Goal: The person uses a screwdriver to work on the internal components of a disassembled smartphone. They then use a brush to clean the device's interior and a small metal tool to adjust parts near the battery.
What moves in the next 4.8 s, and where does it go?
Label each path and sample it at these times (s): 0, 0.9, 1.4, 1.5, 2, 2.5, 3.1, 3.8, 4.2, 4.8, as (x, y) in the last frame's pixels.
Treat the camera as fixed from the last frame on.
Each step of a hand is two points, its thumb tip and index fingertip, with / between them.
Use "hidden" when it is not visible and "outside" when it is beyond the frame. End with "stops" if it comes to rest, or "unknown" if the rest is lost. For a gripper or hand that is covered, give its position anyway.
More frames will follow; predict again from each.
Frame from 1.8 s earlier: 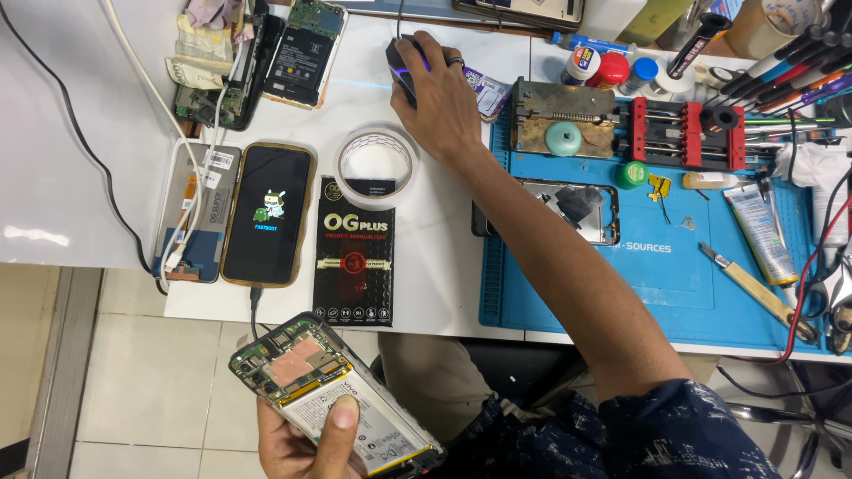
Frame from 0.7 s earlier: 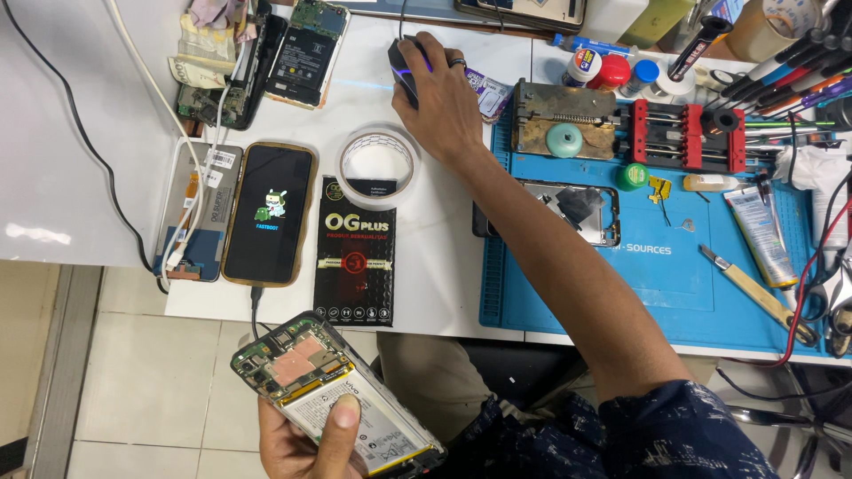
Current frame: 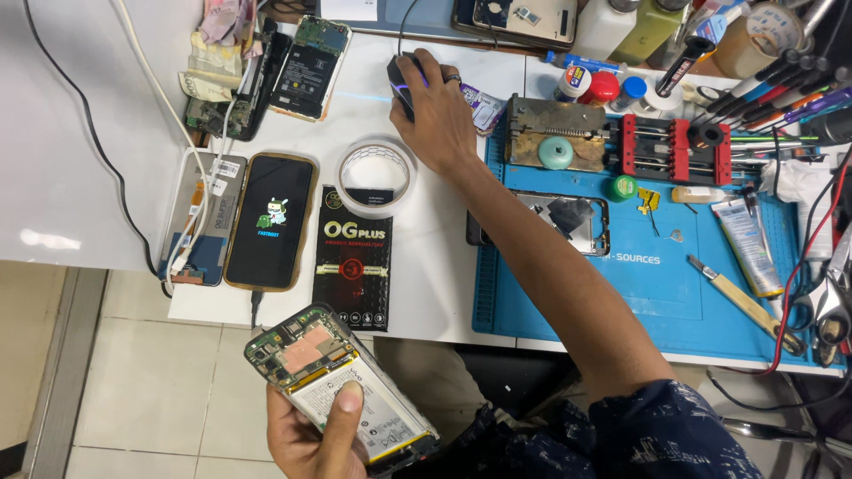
opened smartphone with exposed battery and board: (341, 389) (468, 248) (514, 279) (521, 283) (539, 301) (570, 388) (550, 405) (572, 391) (688, 385) (650, 376)
left hand: (353, 387)/(309, 344) (484, 247)/(460, 220) (528, 252)/(511, 233) (540, 258)/(518, 236) (571, 284)/(537, 259) (615, 370)/(567, 347) (593, 376)/(543, 344) (577, 358)/(537, 316) (704, 364)/(666, 318) (658, 347)/(628, 306)
right hand: (395, 101)/(402, 59) (393, 101)/(400, 57) (395, 101)/(402, 56) (395, 101)/(402, 56) (395, 103)/(404, 56) (396, 102)/(405, 57) (394, 101)/(407, 54) outside (849, 255)/(843, 257) (784, 47)/(783, 61)

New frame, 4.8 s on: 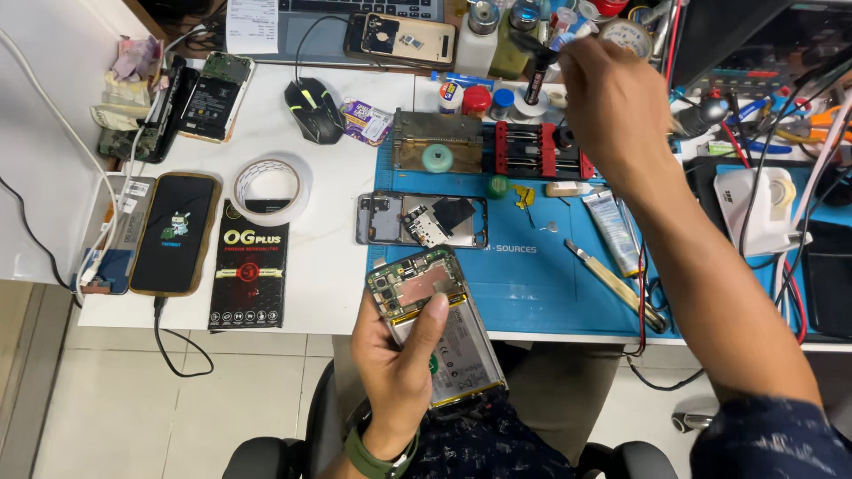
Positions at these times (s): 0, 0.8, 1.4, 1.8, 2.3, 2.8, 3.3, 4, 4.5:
opened smartphone with exposed battery and board: (437, 327) (366, 328) (404, 334) (415, 347) (411, 359) (405, 415) (405, 420) (409, 414) (407, 406)
black toothbrush: (554, 57) (520, 180) (483, 314) (497, 333) (507, 351) (508, 325) (493, 323) (508, 321) (516, 315)
left hand: (438, 302)/(425, 271) (366, 302)/(355, 277) (417, 321)/(412, 301) (426, 332)/(417, 317) (427, 350)/(417, 327) (420, 387)/(417, 362) (418, 395)/(408, 384) (424, 389)/(425, 359) (418, 379)/(429, 343)

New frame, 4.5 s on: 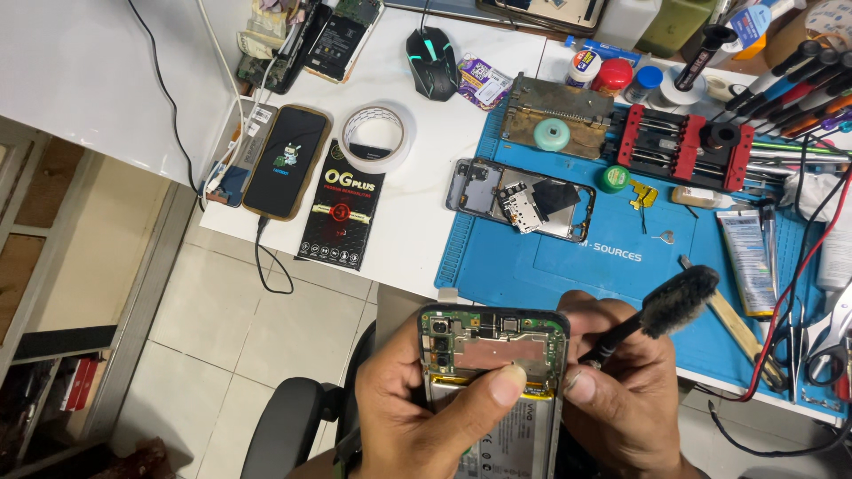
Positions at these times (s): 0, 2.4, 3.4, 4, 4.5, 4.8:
opened smartphone with exposed battery and board: (493, 395) (448, 325) (482, 359) (492, 372) (505, 382) (512, 378)
black toothbrush: (628, 330) hidden (584, 341) (601, 351) (673, 387) (631, 364)
left hand: (514, 372)/(528, 335) (461, 298)/(462, 276) (507, 347)/(500, 323) (518, 356)/(511, 337) (530, 362)/(532, 338) (535, 362)/(530, 335)

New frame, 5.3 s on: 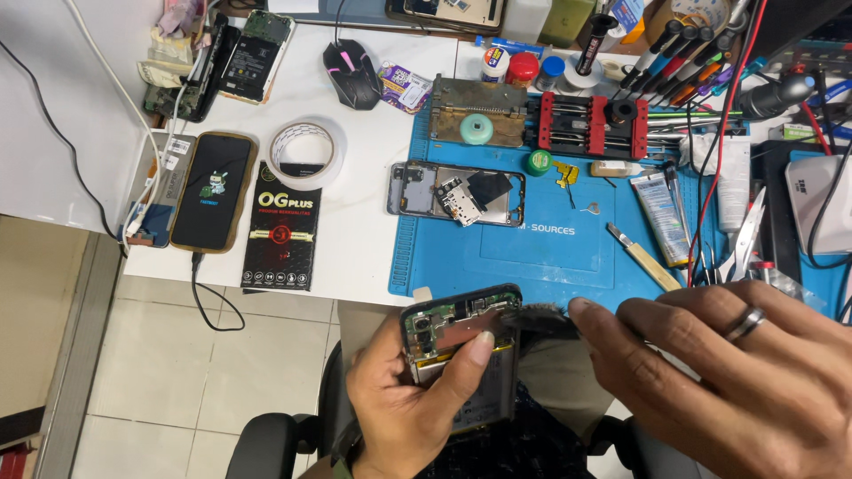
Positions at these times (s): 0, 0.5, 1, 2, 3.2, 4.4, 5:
opened smartphone with exposed battery and board: (462, 359) (467, 360) (548, 366) hidden (553, 396) (515, 313) (500, 279)
black toothbrush: (559, 321) (613, 355) (739, 332) outside (695, 398) (648, 263) (632, 263)
left hand: (482, 337)/(474, 311) (489, 335)/(479, 312) (568, 347)/(560, 327) outside (599, 395)/(572, 342) (546, 292)/(541, 270) (518, 286)/(518, 238)
right hand: (593, 364)/(580, 323) (651, 349)/(625, 318) (712, 354)/(693, 314) outside (622, 389)/(632, 347) (647, 282)/(644, 251) (664, 264)/(673, 259)

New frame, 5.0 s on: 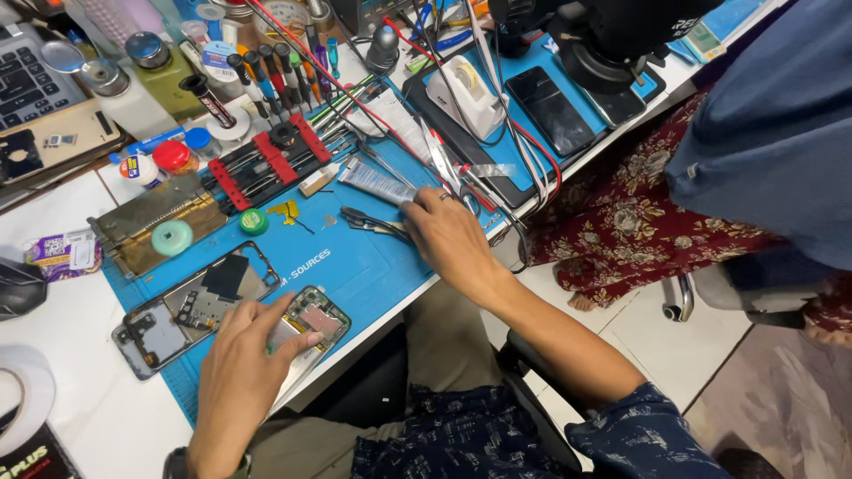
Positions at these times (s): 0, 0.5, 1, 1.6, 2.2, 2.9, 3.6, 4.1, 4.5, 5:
opened smartphone with exposed battery and board: (300, 339) (275, 356) (266, 356) (269, 355) (274, 355) (273, 357) (273, 356) (270, 357) (266, 358) (259, 353)
black power test cable with beige connectors: (503, 234) (481, 219) (412, 209) (440, 303) (385, 347) (405, 313) (430, 291) (418, 285) (428, 285) (420, 288)
left hand: (316, 333)/(290, 292) (305, 342)/(281, 324) (310, 359)/(299, 350) (320, 340)/(312, 333) (319, 354)/(314, 339) (318, 347)/(312, 342) (316, 344)/(302, 350) (306, 345)/(308, 339) (305, 356)/(310, 344) (297, 359)/(303, 345)
right hand: (405, 222)/(407, 213) (409, 237)/(405, 227) (408, 217)/(407, 206) (400, 337)/(361, 326) (337, 344)/(324, 328) (355, 331)/(348, 295) (341, 337)/(331, 333) (328, 334)/(322, 333) (341, 327)/(335, 328) (331, 333)/(324, 332)

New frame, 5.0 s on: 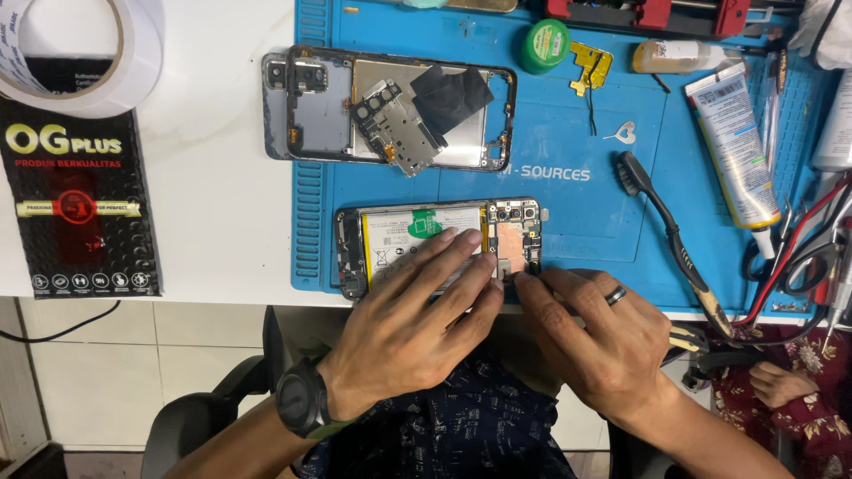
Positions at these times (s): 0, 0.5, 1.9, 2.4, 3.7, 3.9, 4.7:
opened smartphone with exposed battery and board: (438, 249) (437, 249) (435, 246) (437, 246) (430, 262) (427, 266) (415, 268)
black power test cable with beige connectors: (684, 339) (682, 335) (672, 342) (705, 346) (744, 402) (741, 395) (710, 380)
left hand: (487, 309)/(496, 287) (484, 302)/(496, 286) (484, 302)/(498, 280) (489, 303)/(503, 277) (486, 287)/(492, 300) (492, 292)/(492, 303) (470, 312)/(481, 310)
right hand: (533, 297)/(520, 281) (531, 288)/(518, 282) (526, 266)/(526, 274) (570, 286)/(576, 280) (595, 244)/(601, 232) (598, 217)/(604, 211) outside

